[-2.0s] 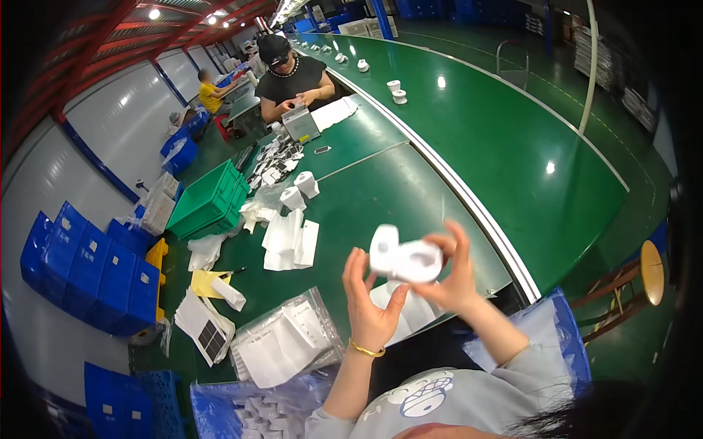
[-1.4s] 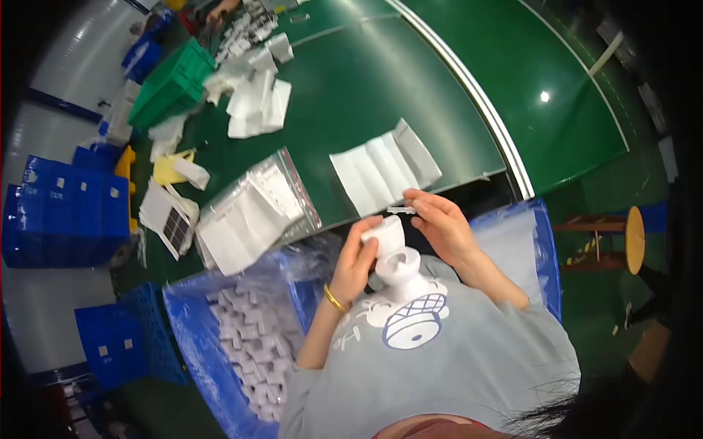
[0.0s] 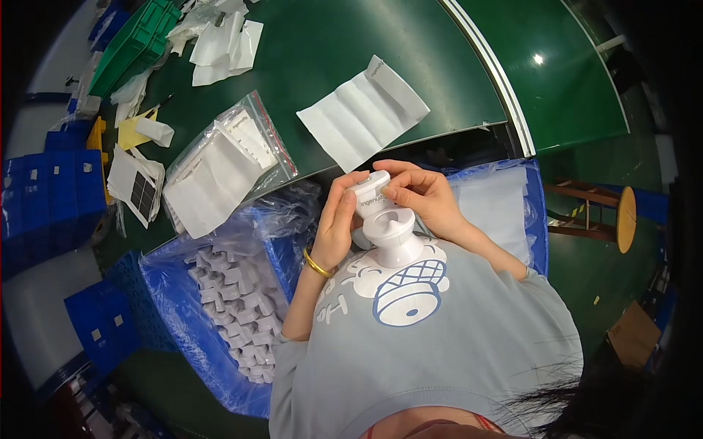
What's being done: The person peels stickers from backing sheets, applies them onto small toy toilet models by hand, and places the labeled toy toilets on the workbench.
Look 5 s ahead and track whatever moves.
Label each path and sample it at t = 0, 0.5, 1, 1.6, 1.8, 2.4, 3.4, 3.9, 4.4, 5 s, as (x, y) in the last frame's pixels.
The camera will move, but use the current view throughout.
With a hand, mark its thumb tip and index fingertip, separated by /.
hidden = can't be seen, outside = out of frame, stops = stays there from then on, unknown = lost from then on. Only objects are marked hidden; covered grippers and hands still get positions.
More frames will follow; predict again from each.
white toy toilet: (386, 222) (385, 223) (378, 220) (371, 215) (311, 166) (255, 117) stops
small logo sticker: (376, 68) (376, 68) (376, 68) (376, 68) (376, 68) (365, 78) (396, 103) (396, 95) (437, 47) (399, 66)
creased white backing sheet: (364, 114) (364, 114) (364, 114) (364, 114) (364, 114) (363, 127) (369, 144) (368, 147) (325, 73) (302, 56)
right hand: (389, 193)/(385, 193) (389, 194)/(385, 194) (395, 250)/(378, 170) (390, 242)/(369, 165) (394, 96)/(398, 79) (372, 68)/(374, 67) (394, 112)/(393, 106) (400, 93)/(391, 97) (436, 52)/(428, 54) (397, 88)/(396, 77)

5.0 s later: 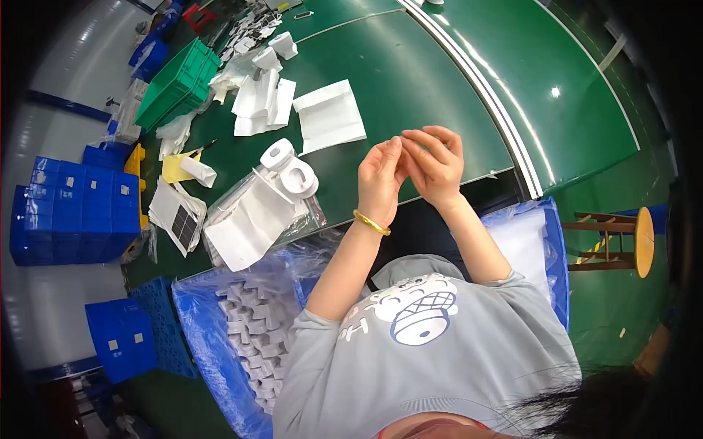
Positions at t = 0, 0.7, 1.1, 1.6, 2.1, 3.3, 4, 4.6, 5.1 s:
white toy toilet: hidden hidden outside outside (447, 1) (387, 264) (389, 269) (385, 269) (380, 270)
small logo sticker: (398, 138) (399, 149) (431, 72) (457, 21) outside (385, 238) (380, 251) (378, 250) (375, 250)
left hand: (389, 141)/(401, 145) (387, 149)/(391, 152) (395, 160)/(391, 157) (421, 193)/(407, 167) (420, 183)/(409, 157) (362, 237)/(370, 226) (362, 240)/(373, 231) (372, 249)/(370, 229) (367, 253)/(364, 233)
right hand: (406, 149)/(404, 141) (410, 149)/(410, 147) (440, 84)/(439, 83) (440, 6)/outside (444, 7)/(471, 1) (402, 232)/(397, 233) (393, 250)/(391, 248) (389, 251)/(389, 248) (398, 249)/(398, 216)

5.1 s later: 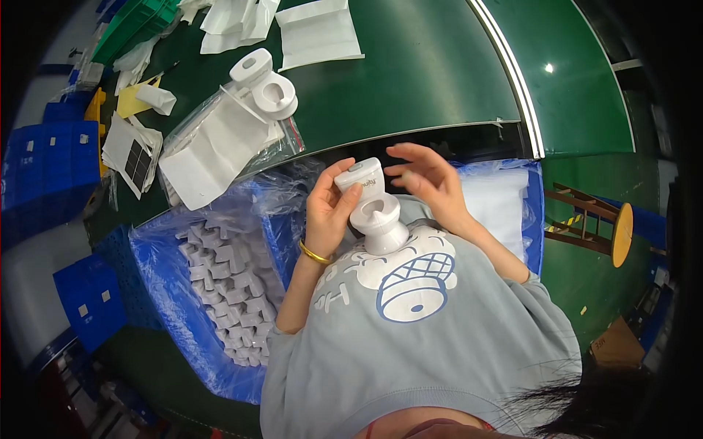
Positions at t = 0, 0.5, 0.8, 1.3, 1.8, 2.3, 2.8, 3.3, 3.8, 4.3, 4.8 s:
white toy toilet: (266, 87) (266, 87) (266, 87) (266, 87) (266, 87) (277, 103) (301, 200) (285, 266) (256, 303) hidden hidden
white toy toilet: (372, 209) (370, 210) (369, 213) (373, 216) (274, 194) (245, 283) hidden hidden hidden hidden hidden
creased white backing sheet: (319, 33) (319, 33) (319, 33) (319, 33) (319, 33) (319, 33) (319, 33) (319, 33) (319, 33) (313, 30) (208, 12)
left hand: (358, 186)/(354, 163) (345, 182)/(353, 164) (365, 190)/(356, 173) (356, 204)/(361, 169) (256, 191)/(232, 159) (226, 289)/(205, 273) (282, 326)/(273, 324) (264, 305)/(225, 294) (277, 317)/(268, 314) (299, 321)/(291, 324) (306, 326)/(300, 329)
right hand: (400, 184)/(398, 146) (389, 225)/(373, 160) (385, 233)/(369, 165) (391, 235)/(372, 168) (294, 122)/(290, 83) (310, 133)/(305, 113) (329, 218)/(330, 205) (324, 271)/(312, 260) (308, 123)/(306, 91) (324, 74)/(323, 50) (238, 18)/(221, 13)

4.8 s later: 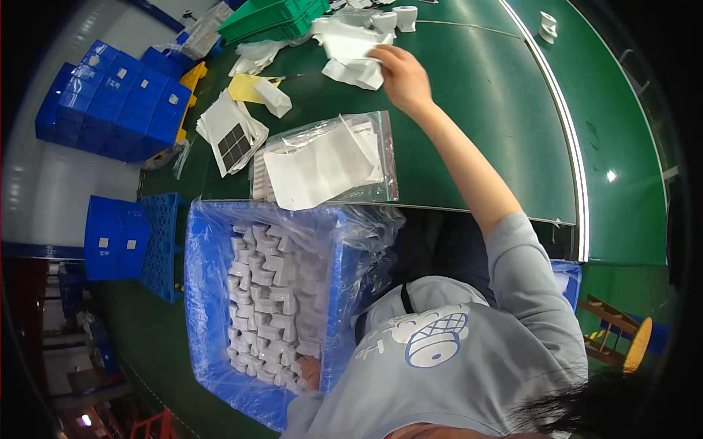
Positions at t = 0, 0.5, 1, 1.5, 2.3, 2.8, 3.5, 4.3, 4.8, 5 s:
creased white backing sheet: (351, 44) (325, 81) stops
creased white backing sheet: (319, 165) (319, 165) (313, 155) (265, 92) (271, 94) stops
printed sticker sheet: hidden hidden hidden (338, 149) (338, 149) (346, 152) (570, 165) (604, 155) (598, 169) (595, 171)
left hand: (317, 360)/(310, 361) (303, 337)/(293, 343) (349, 177)/(338, 159) (303, 96)/(286, 81) (364, 163)/(347, 143) (364, 159)/(346, 144) (520, 113)/(526, 93) (506, 90)/(506, 79) (493, 98)/(491, 88) (484, 100)/(481, 92)
right hand: (383, 64)/(370, 53) (364, 122)/(368, 114) (381, 149)/(393, 124) (384, 145)/(389, 145) (380, 178)/(371, 159) (402, 155)/(399, 147) (556, 156)/(553, 150) (565, 132)/(565, 117) (554, 137)/(551, 125) (553, 139)/(550, 127)

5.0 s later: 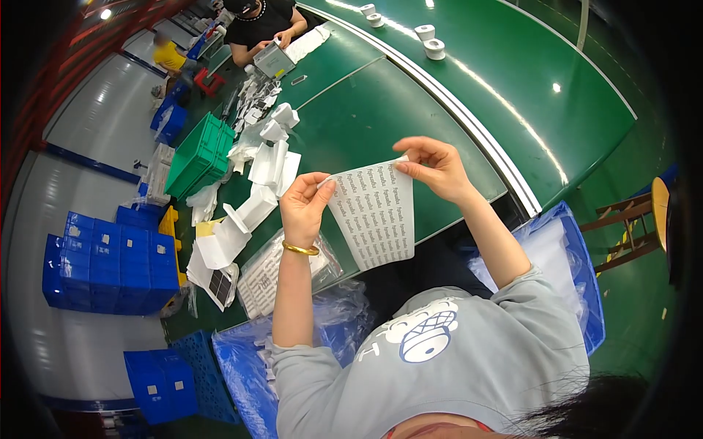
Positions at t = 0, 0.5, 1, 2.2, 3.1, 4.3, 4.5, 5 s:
printed sticker sheet: (375, 213) (358, 233) (349, 247) (333, 269) (346, 256) (367, 265) (371, 265) (373, 267)
left hand: (330, 184)/(327, 177) (323, 198)/(319, 190) (319, 211)/(316, 213) (318, 226)/(315, 223) (357, 214)/(352, 204) (373, 223)/(367, 219) stops
right hand: (400, 165)/(395, 156) (390, 176)/(388, 167) (387, 186)/(389, 184) (389, 202)/(390, 200) (386, 198)/(385, 194) (393, 215)/(390, 212) stops

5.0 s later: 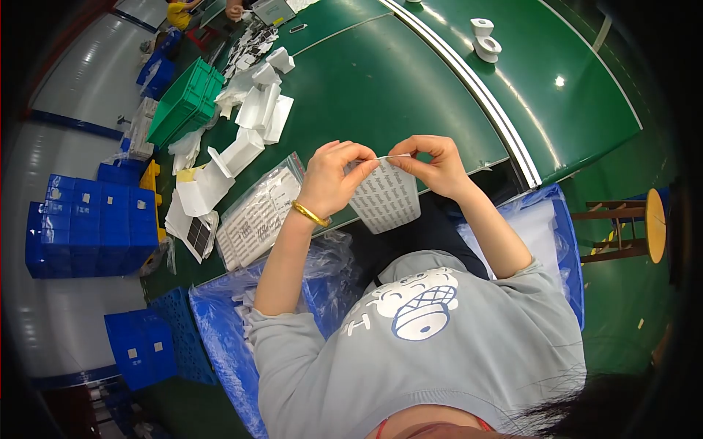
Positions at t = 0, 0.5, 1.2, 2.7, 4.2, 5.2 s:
printed sticker sheet: (384, 195) (388, 195) (391, 193) (385, 187) (389, 146) (389, 143)
left hand: (374, 165)/(368, 160) (377, 164)/(373, 157) (377, 164)/(372, 162) (353, 172)/(351, 163) (383, 97)/(382, 97) (393, 95)/(400, 97)
right hand: (396, 160)/(393, 157) (396, 162)/(391, 154) (392, 160)/(391, 159) (408, 149)/(406, 150) (445, 116)/(441, 117) (409, 95)/(405, 92)

